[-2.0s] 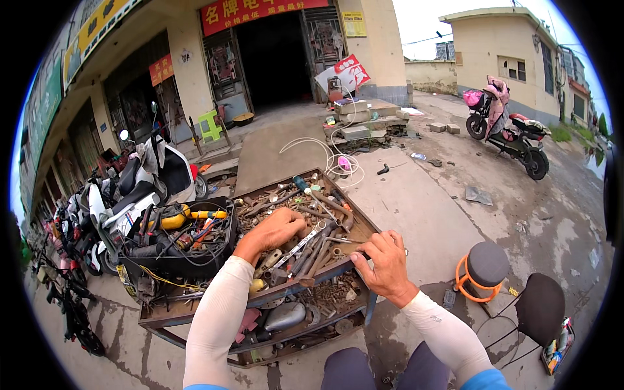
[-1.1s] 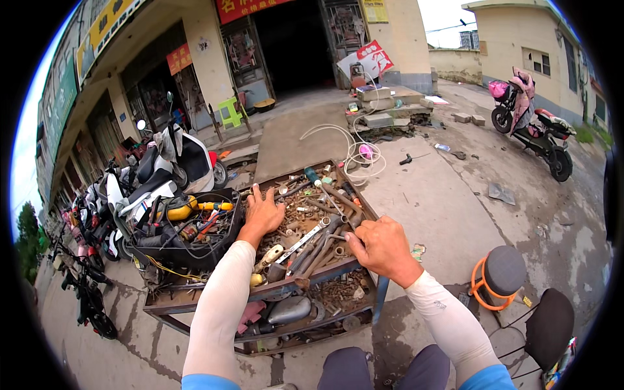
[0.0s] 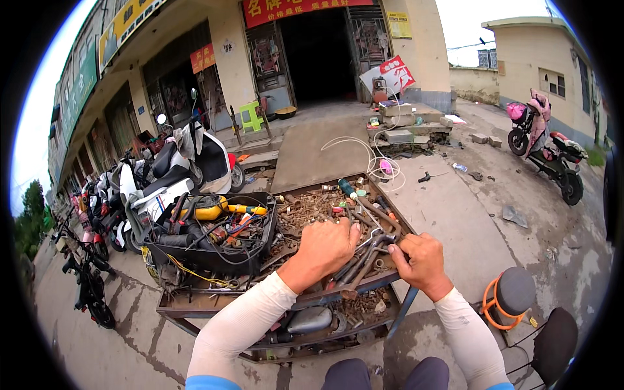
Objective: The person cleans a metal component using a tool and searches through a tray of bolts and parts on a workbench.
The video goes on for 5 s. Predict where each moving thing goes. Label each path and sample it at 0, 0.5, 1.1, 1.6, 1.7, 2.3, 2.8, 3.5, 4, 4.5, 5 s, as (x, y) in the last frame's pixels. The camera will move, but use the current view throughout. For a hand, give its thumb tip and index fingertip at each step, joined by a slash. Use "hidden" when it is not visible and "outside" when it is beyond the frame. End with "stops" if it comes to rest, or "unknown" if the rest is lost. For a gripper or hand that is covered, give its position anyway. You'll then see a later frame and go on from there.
teal-handled screwdriver: (353, 196) (353, 196) (353, 196) (353, 196) (353, 196) (353, 196) (346, 197) (329, 226) (319, 237) (320, 238) (324, 233)
long silver combination wrench: (364, 244) (348, 256) stops
left hand: (353, 224)/(338, 231) (316, 205)/(304, 219) (303, 203)/(298, 211) (306, 202)/(302, 207) (308, 208)/(303, 211) (336, 226)/(334, 220) (320, 218)/(313, 220) (321, 215)/(315, 219) (318, 208)/(308, 215) (314, 225)/(315, 223) (312, 222)/(300, 208)
right hand: (392, 248)/(404, 256) (388, 248)/(400, 256) (390, 247)/(402, 256) (389, 247)/(400, 256) (389, 247)/(401, 256) (386, 233)/(392, 230) (353, 213)/(353, 202) (383, 166)/(377, 166) (359, 180)/(355, 175) (350, 198)/(351, 206) (355, 195)/(357, 199)

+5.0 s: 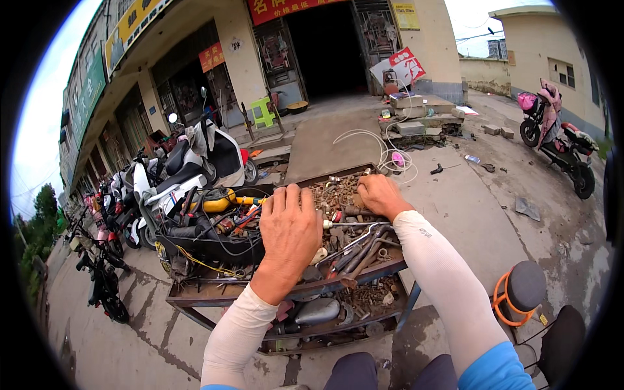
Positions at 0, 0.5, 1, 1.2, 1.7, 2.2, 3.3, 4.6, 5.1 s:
teal-handled screwdriver: (327, 224) (327, 224) (327, 224) (327, 224) (330, 203) (338, 197) (340, 196) (336, 197) (385, 210)
black plastic tool bin: (215, 231) (231, 219) (197, 245) (194, 250) (194, 243) (182, 244) (182, 244) (182, 244) hidden
small rusty open-end wrench: hidden hidden hidden hidden hidden hidden hidden (265, 173) (356, 231)
left hand: (314, 211)/(302, 198) (240, 211)/(222, 216) (184, 281)/(167, 277) (179, 292)/(163, 285) (205, 273)/(203, 253) (245, 196)/(245, 196) (258, 211)/(261, 208) (262, 185)/(263, 169) (343, 258)/(339, 252)
right hand: (360, 185)/(362, 189) (356, 186)/(359, 190) (355, 189)/(358, 193) (342, 199)/(348, 199) (341, 206)/(344, 202) (346, 198)/(353, 194) (352, 194)/(352, 192) (345, 192)/(346, 189) (351, 144)/(351, 141)

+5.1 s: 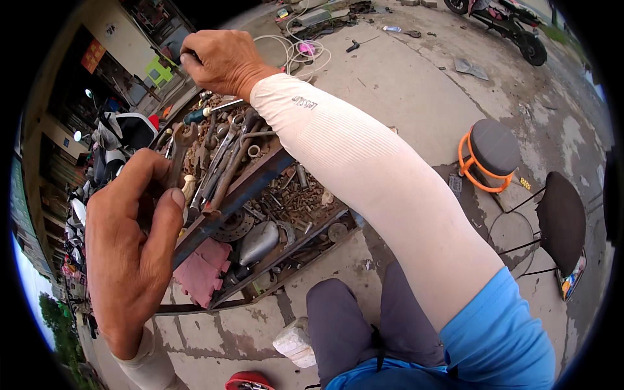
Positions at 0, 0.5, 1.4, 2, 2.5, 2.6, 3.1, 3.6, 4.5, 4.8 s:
small rusty open-end wrench: (177, 159) (357, 283) (354, 321) (370, 323) (370, 325) (370, 324) (372, 325) (372, 323) (370, 323) (373, 328)
round gray drum brake plate: hidden (390, 318) (378, 337) (377, 317) stops
left hand: (175, 200)/(170, 194) (335, 295)/(339, 288) (353, 324)/(354, 321) (362, 330)/(365, 325) (364, 331)/(367, 325) (364, 331)/(367, 325) (373, 332)/(372, 322) (372, 326)/(372, 320) (370, 327)/(371, 322) (376, 329)/(374, 325)
right hand: (187, 60)/(190, 56) (407, 175)/(406, 174) (390, 344)/(377, 324) (386, 327)/(377, 305) stops

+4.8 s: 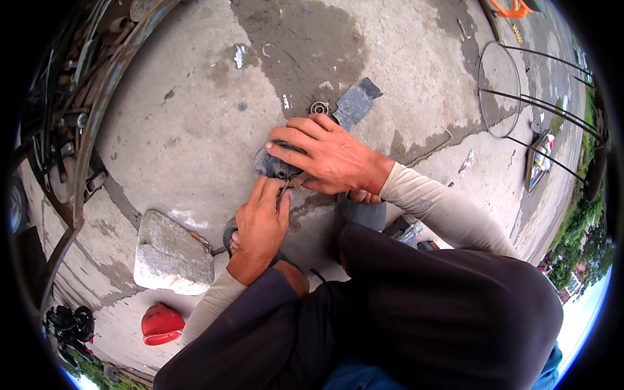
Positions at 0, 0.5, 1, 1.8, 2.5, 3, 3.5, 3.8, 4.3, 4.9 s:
round gray drum brake plate: (282, 163) (279, 164) (268, 141) (261, 126) (246, 126) (240, 126) (257, 121) (250, 118) stops
cordless impact wrench: (404, 231) (404, 231) (404, 231) (404, 231) (404, 231) (406, 226) (430, 222) (480, 191) (405, 172) (398, 135)
left hand: (289, 194)/(282, 186) (294, 198)/(281, 185) (279, 176)/(267, 161) (271, 165)/(259, 145) (249, 157)/(238, 141) (245, 154)/(236, 139) (267, 153)/(249, 137) (262, 140)/(242, 128) stops
right hand: (308, 182)/(275, 149) (430, 228)/(451, 201) (418, 250)/(441, 229) (415, 254)/(440, 235) (410, 261)/(439, 249) (392, 255)/(415, 232) (422, 225)/(439, 202) (440, 200)/(445, 173) (389, 192)/(385, 181) (382, 159)/(373, 160)

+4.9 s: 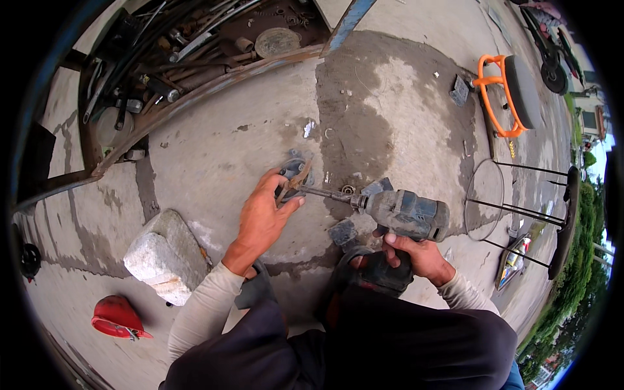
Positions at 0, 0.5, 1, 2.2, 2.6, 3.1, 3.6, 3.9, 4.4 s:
round gray drum brake plate: (294, 177) (296, 177) (296, 177) (293, 190) (287, 192) (287, 192) (290, 189) stops
cordless impact wrench: (404, 218) (400, 239) (400, 238) (391, 266) (367, 270) (359, 273) (362, 266) stops
left hand: (301, 200)/(283, 185) (302, 199)/(285, 182) (300, 202)/(287, 185) (288, 215)/(283, 204) (276, 217)/(274, 209) (258, 214)/(253, 198) (281, 220)/(279, 198) (284, 208)/(278, 199) (283, 200)/(279, 200)
right hand: (386, 235)/(377, 236) (388, 250)/(387, 238) (387, 253)/(389, 247) (397, 265)/(391, 248) (376, 264)/(368, 256) (369, 270)/(360, 253) (310, 217)/(300, 179) (316, 207)/(307, 190) (318, 210)/(315, 202)

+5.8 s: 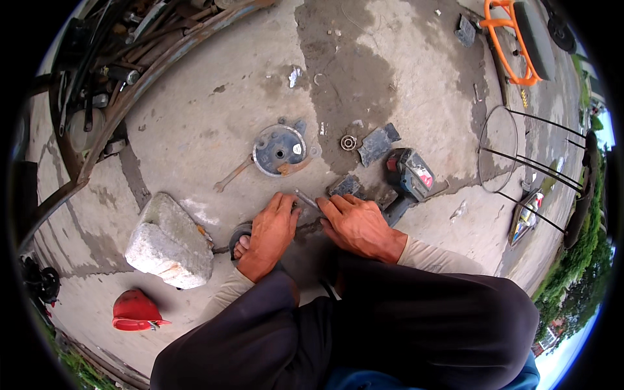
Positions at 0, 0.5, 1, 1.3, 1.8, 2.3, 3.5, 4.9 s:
round gray drum brake plate: (280, 150) (280, 150) (283, 154) (239, 145) (239, 145) (239, 145) (280, 171) (306, 178)
left hand: (296, 210)/(292, 203) (261, 198)/(266, 198) (243, 181)/(250, 179) (244, 175)/(254, 168) (200, 159)/(211, 141) unknown
right hand: (327, 224)/(324, 204) (321, 180)/(314, 144) (303, 174)/(296, 141) (314, 162)/(304, 161) (304, 162)/(298, 151) (283, 151)/(278, 140) (321, 139)/(316, 117) (331, 139)/(322, 175)

